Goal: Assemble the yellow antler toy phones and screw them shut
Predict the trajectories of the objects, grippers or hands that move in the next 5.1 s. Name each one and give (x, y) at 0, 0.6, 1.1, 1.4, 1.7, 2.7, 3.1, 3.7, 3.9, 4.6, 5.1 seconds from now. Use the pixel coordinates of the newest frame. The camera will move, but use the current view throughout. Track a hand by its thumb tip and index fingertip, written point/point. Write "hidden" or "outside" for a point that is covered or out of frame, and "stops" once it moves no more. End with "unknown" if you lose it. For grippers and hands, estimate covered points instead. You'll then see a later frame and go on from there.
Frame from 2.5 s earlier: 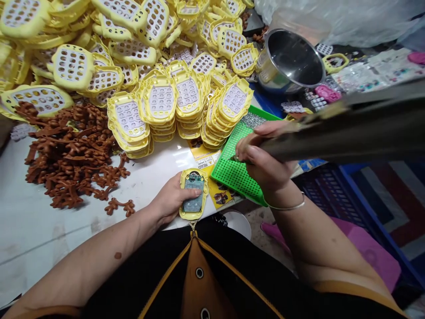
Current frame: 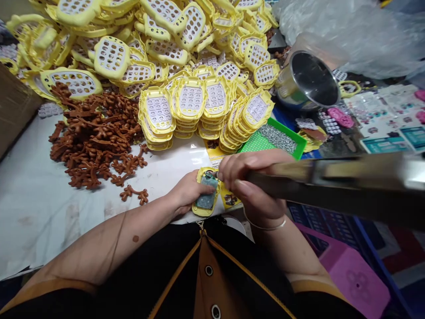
electric screwdriver: (332, 184) (361, 141) (352, 137) (357, 194) (340, 207) (337, 213) (332, 211) (319, 219) stops
yellow phone back shell with circuit board: (206, 192) (206, 189) (201, 174) (201, 175) (201, 175) (202, 175) (201, 177) (120, 227) (80, 241) (130, 230) (139, 226)
brown antler piece: (134, 194) (134, 194) (134, 194) (134, 194) (134, 194) (134, 194) (134, 194) (134, 194) (134, 194) (152, 188) (146, 193)
left hand: (221, 191)/(219, 178) (222, 188)/(217, 174) (215, 172)/(208, 158) (213, 173)/(208, 160) (213, 173)/(208, 160) (213, 173)/(209, 161) (215, 173)/(210, 161) (130, 227)/(133, 203) (90, 238)/(95, 214) (139, 232)/(142, 209) (148, 228)/(152, 205)
right hand: (235, 184)/(246, 163) (265, 149)/(276, 136) (259, 148)/(267, 136) (285, 188)/(301, 175) (246, 203)/(263, 189) (235, 202)/(245, 194) (244, 209)/(257, 192) (167, 226)/(155, 215) (147, 207)/(135, 202) (151, 201)/(155, 191) (154, 201)/(154, 199)

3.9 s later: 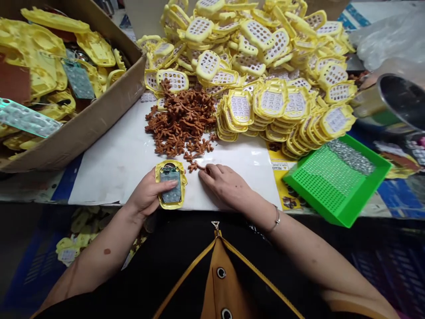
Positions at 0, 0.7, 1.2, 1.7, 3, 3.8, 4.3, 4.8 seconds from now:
yellow phone back shell with circuit board: (171, 184) (204, 189) (211, 189) (216, 193) (199, 157) (214, 187) (202, 161) (223, 155)
brown antler piece: (193, 163) (226, 162) (216, 166) (222, 166) (194, 139) (218, 161) (200, 136) (223, 136)
yellow phone front shell with keypad: (240, 106) (240, 106) (240, 106) (240, 106) (230, 102) (231, 183) (234, 164) (220, 159)
left hand: (182, 182)/(179, 169) (217, 191)/(213, 178) (224, 191)/(220, 177) (229, 197)/(226, 184) (209, 153)/(207, 145) (224, 190)/(229, 173) (194, 135)/(206, 139) (243, 163)/(221, 134)
right hand: (213, 179)/(200, 174) (233, 168)/(233, 163) (229, 171)/(228, 170) (226, 167)/(221, 158) (238, 127)/(229, 127) (253, 185)/(221, 174) (247, 174)/(228, 163) (219, 183)/(213, 159)

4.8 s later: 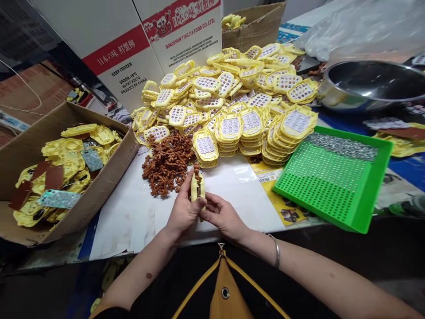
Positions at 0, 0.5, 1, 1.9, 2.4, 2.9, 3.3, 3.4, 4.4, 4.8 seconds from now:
yellow phone back shell with circuit board: (195, 191) (203, 196) (202, 219) (206, 203) (221, 202) (218, 212) (218, 209) (221, 213) (206, 204) (229, 199)
brown antler piece: (197, 171) (207, 178) (190, 188) (200, 185) (232, 198) (245, 200) (256, 201) (261, 201) (190, 178) (220, 173)
yellow phone front shell with keypad: (202, 191) (210, 197) (211, 216) (210, 212) (223, 199) (218, 208) (216, 205) (218, 210) (212, 203) (239, 200)
left hand: (204, 197)/(195, 170) (205, 198)/(201, 175) (195, 203)/(202, 196) (208, 203)/(203, 192) (218, 210)/(224, 205) (212, 218)/(221, 206) (213, 219)/(218, 206) (212, 221)/(224, 210) (206, 203)/(209, 186) (237, 198)/(232, 185)
right hand: (197, 217)/(196, 193) (201, 221)/(193, 199) (212, 230)/(202, 231) (217, 212)/(212, 209) (223, 204)/(226, 206) (219, 213)/(218, 202) (225, 211)/(223, 200) (221, 216)/(217, 203) (212, 227)/(220, 226) (238, 228)/(252, 220)

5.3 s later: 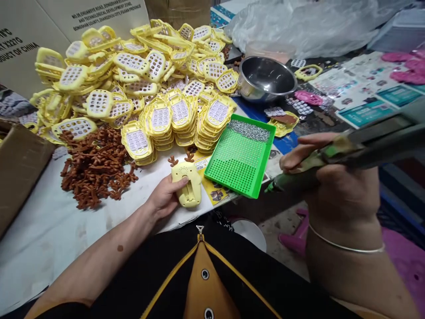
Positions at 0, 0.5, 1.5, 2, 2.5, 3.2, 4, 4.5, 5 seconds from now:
electric screwdriver: (359, 151) (306, 122) (301, 150) (292, 157) (296, 167) (316, 141) (297, 155) (282, 161) (301, 182)
brown antler piece: (181, 159) (182, 156) (185, 158) (189, 161) (189, 162) (190, 157) (192, 162) (186, 163) (190, 163)
right hand: (324, 163)/(305, 134) (244, 137)/(234, 123) (236, 145)/(235, 137) (216, 160)/(214, 150) (193, 174)/(202, 168) (237, 142)/(235, 132) (233, 149)/(227, 140) (183, 176)/(187, 166) (198, 180)/(195, 167)

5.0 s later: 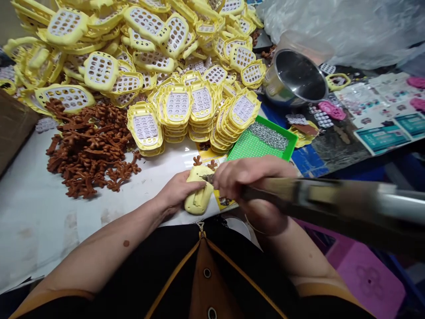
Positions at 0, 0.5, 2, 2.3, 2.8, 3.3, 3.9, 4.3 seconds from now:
electric screwdriver: (335, 207) (377, 166) (325, 231) (335, 237) (363, 164) (354, 158) (318, 238) (303, 247)
yellow phone back shell with circuit board: (199, 190) (197, 177) stops
brown antler piece: (205, 163) (195, 150) (190, 149) (191, 149) (190, 149) stops
yellow phone front shell with keypad: (199, 191) (197, 179) stops
left hand: (210, 184)/(210, 176) (204, 170)/(199, 160) (199, 166)/(195, 159) stops
right hand: (251, 205)/(241, 183) (294, 162)/(291, 153) (238, 224)/(241, 212) (238, 231)/(242, 219) (289, 158)/(287, 151) (274, 154)/(272, 148) (262, 239)/(253, 216) (210, 232)/(216, 222)

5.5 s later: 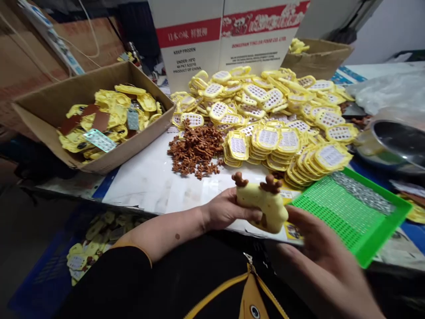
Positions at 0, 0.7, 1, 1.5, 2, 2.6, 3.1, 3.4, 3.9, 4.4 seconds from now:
yellow phone back shell with circuit board: (264, 206) (179, 205) (72, 262) hidden hidden hidden hidden hidden hidden hidden
brown antler piece: (256, 183) (179, 188) hidden hidden hidden hidden hidden hidden hidden hidden
yellow phone front shell with keypad: (265, 202) (179, 202) (72, 262) hidden hidden hidden hidden hidden hidden hidden
yellow phone back shell: hidden hidden hidden hidden (114, 93) (177, 143) (201, 172) (189, 164) (181, 168) (205, 179)
green circuit board with wired speaker: hidden hidden hidden hidden (128, 115) (183, 176) (208, 186) (224, 192) (210, 188) (205, 211)
left hand: (264, 217)/(266, 197) (184, 216)/(187, 198) (76, 235)/(80, 204) (123, 108)/(116, 97) (117, 89)/(110, 87) (182, 126)/(183, 129) unknown
right hand: (290, 253)/(288, 220) (193, 219)/(191, 201) (194, 222)/(196, 214) (185, 213)/(184, 214) (185, 201)/(182, 207) (194, 152)/(186, 141) (211, 161)/(209, 171) (213, 179)/(211, 170) (211, 184)/(214, 168) (214, 175)/(220, 170)

